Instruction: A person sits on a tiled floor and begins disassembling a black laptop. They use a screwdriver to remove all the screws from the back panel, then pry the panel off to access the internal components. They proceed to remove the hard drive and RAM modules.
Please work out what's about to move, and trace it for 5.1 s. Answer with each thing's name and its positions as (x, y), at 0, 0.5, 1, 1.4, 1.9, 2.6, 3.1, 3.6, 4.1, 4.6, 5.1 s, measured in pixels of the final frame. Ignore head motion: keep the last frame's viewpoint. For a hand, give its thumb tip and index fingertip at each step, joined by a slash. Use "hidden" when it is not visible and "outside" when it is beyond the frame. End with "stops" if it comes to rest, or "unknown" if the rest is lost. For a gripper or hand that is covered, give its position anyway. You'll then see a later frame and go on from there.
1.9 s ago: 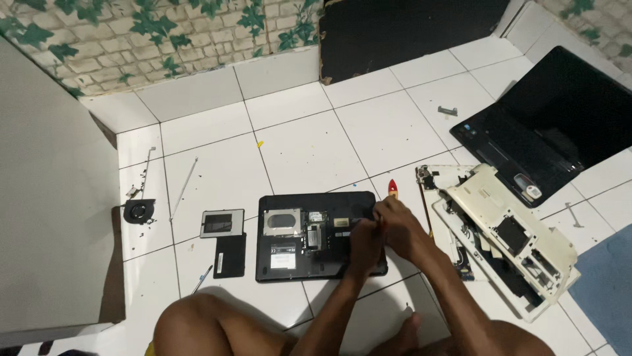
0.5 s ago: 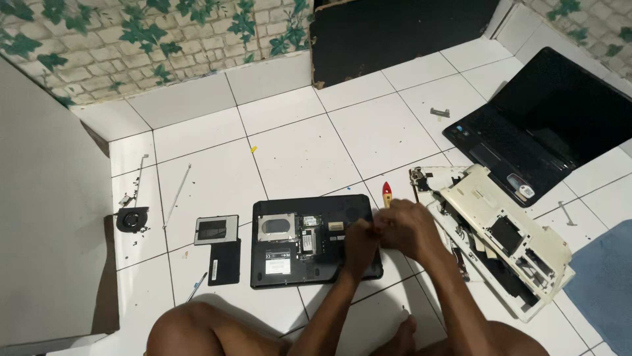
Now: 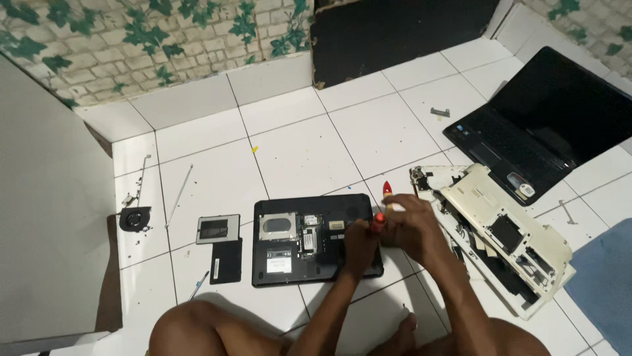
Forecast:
orange and black screwdriver: (376, 225) (392, 220) (384, 232) (365, 238) (350, 239) (331, 240) (336, 240) (340, 240) stops
left hand: (381, 229)/(376, 237) (361, 245)/(360, 235) (341, 244)/(342, 244) (311, 264)/(309, 252) (310, 278)/(310, 270) (330, 247)/(333, 248) (343, 247)/(342, 255) (337, 238)/(337, 245) (347, 243)/(338, 245) (352, 245)/(341, 249) (348, 245)/(341, 252)
right hand: (383, 230)/(386, 226) (399, 217)/(399, 205) (394, 220)/(396, 211) (374, 232)/(375, 226) (335, 251)/(332, 253) (338, 240)/(336, 221) (328, 236)/(336, 225) (323, 241)/(325, 229) (348, 250)/(340, 227) (342, 245)/(341, 234) (351, 241)/(347, 237)

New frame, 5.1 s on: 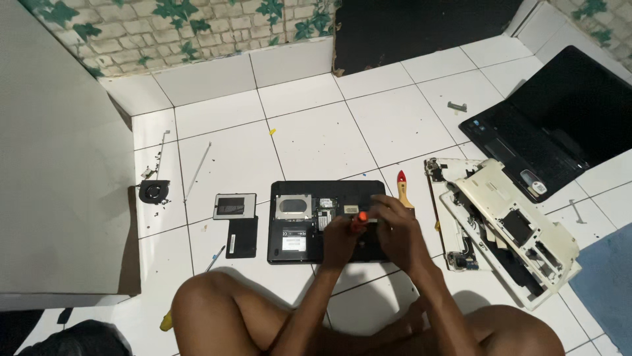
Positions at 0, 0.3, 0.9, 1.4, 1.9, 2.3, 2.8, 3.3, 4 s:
orange and black screwdriver: (357, 222) (365, 222) (367, 229) (365, 226) (340, 235) (333, 215) (335, 207) (342, 220) (340, 226)
left hand: (363, 227)/(355, 233) (353, 232)/(349, 226) (329, 239)/(333, 241) (284, 243)/(289, 238) (269, 258)/(271, 249) (268, 259)/(270, 250) (264, 248)/(268, 252) (266, 246)/(268, 250) (300, 244)/(302, 249)
right hand: (371, 220)/(367, 216) (368, 219)/(367, 208) (377, 220)/(382, 211) (378, 220)/(384, 212) (349, 230)/(355, 220) (341, 211)/(347, 200) (345, 201)/(350, 192) (350, 214)/(352, 202) (350, 221)/(352, 210)

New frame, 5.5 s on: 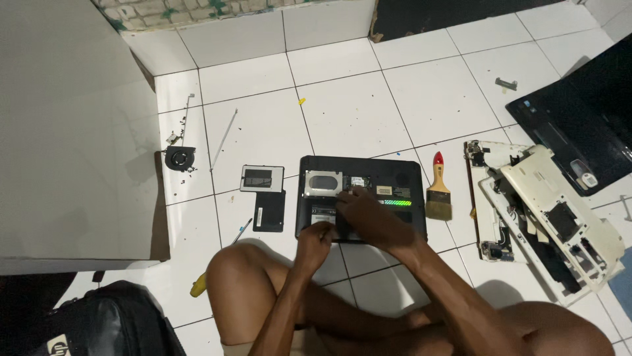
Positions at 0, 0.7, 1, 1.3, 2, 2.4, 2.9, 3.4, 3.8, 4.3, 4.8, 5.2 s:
orange and black screwdriver: hidden hidden (361, 203) (361, 206) (381, 221) (386, 225) (412, 213) (429, 207) (442, 202) (459, 195) (456, 192) (454, 189)
left hand: (332, 229)/(334, 228) (361, 210)/(354, 214) (363, 210)/(354, 217) (363, 212)/(354, 217) (346, 228)/(346, 227) (347, 229)/(350, 224) (348, 227)/(344, 210) (346, 229)/(347, 212) (346, 229)/(347, 213) (345, 230)/(349, 226) stops
right hand: (350, 221)/(343, 209) (355, 211)/(359, 205) (361, 209)/(362, 197) (370, 209)/(374, 208) (397, 210)/(397, 208) (403, 212)/(402, 208) (426, 207)/(427, 206) (388, 212)/(388, 206) (393, 219)/(386, 206) (467, 198)/(472, 189) (441, 205)/(438, 197) (434, 207)/(432, 192)

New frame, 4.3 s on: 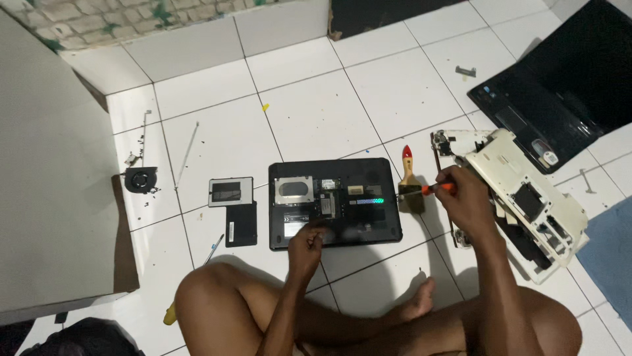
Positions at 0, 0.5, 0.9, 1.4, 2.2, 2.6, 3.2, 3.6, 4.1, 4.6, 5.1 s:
orange and black screwdriver: (426, 190) (422, 187) (420, 184) (417, 181) (359, 180) (350, 178) (343, 180) (345, 181) (347, 174) (345, 175) (364, 190)
left hand: (319, 235)/(323, 231) (321, 235)/(324, 231) (321, 234)/(325, 231) (321, 234)/(325, 232) (319, 232)/(323, 230) (321, 233)/(325, 224) (321, 233)/(324, 222) (325, 223)/(323, 222) (346, 175)/(347, 187) (352, 179)/(344, 185) (312, 223)/(316, 217)
right hand: (434, 192)/(437, 182) (409, 201)/(405, 193) (403, 204)/(400, 189) (416, 183)/(424, 174) (363, 175)/(368, 170) (352, 177)/(349, 171) (350, 183)/(340, 171) (356, 184)/(348, 169) (352, 178)/(342, 156) (358, 173)/(353, 164) (374, 182)/(380, 173)

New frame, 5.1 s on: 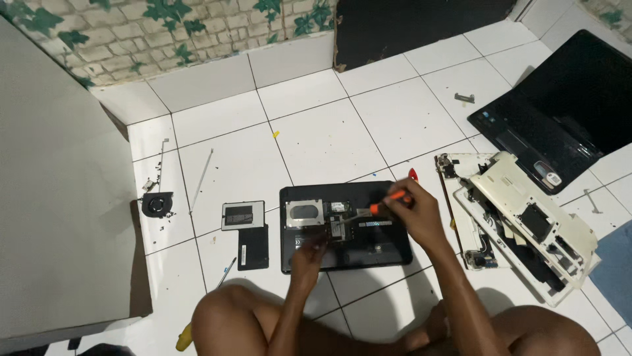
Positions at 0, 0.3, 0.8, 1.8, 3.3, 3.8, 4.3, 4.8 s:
orange and black screwdriver: (374, 209) (377, 233) (373, 239) (348, 213) hidden (326, 213) (328, 207) (329, 205)
left hand: (323, 242)/(326, 236) (326, 247)/(330, 239) (316, 244)/(318, 242) (324, 255)/(325, 239) (319, 215)/(325, 218) (329, 213)/(326, 209) stops
right hand: (384, 201)/(389, 192) (393, 224)/(395, 217) (382, 230)/(385, 224) (354, 212)/(360, 205) (317, 226)/(317, 196) (329, 205)/(328, 203) (334, 209)/(335, 212) (340, 203)/(337, 196)

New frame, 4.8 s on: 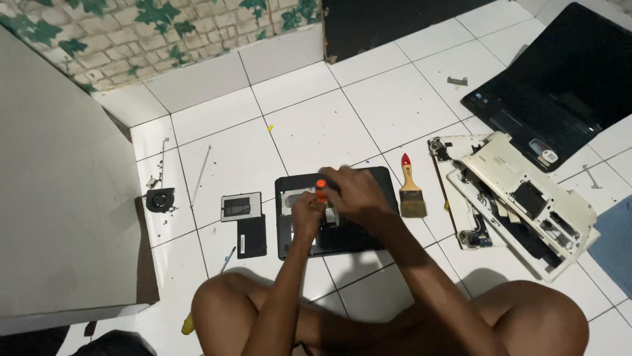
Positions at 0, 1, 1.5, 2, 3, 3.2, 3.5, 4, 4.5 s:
orange and black screwdriver: (321, 195) (352, 202) (344, 227) (371, 227) (392, 246) stops
left hand: (326, 201)/(320, 202) (309, 237)/(307, 227) (309, 237)/(310, 233) (275, 246)/(273, 240) (293, 212)/(275, 212) (303, 207)/(279, 200) (317, 204)/(281, 182) (317, 198)/(305, 186) (317, 195)/(311, 190)
right hand: (327, 190)/(325, 184) (363, 193)/(364, 184) (356, 211)/(360, 205) (383, 204)/(383, 207) (391, 216)/(390, 221) stops

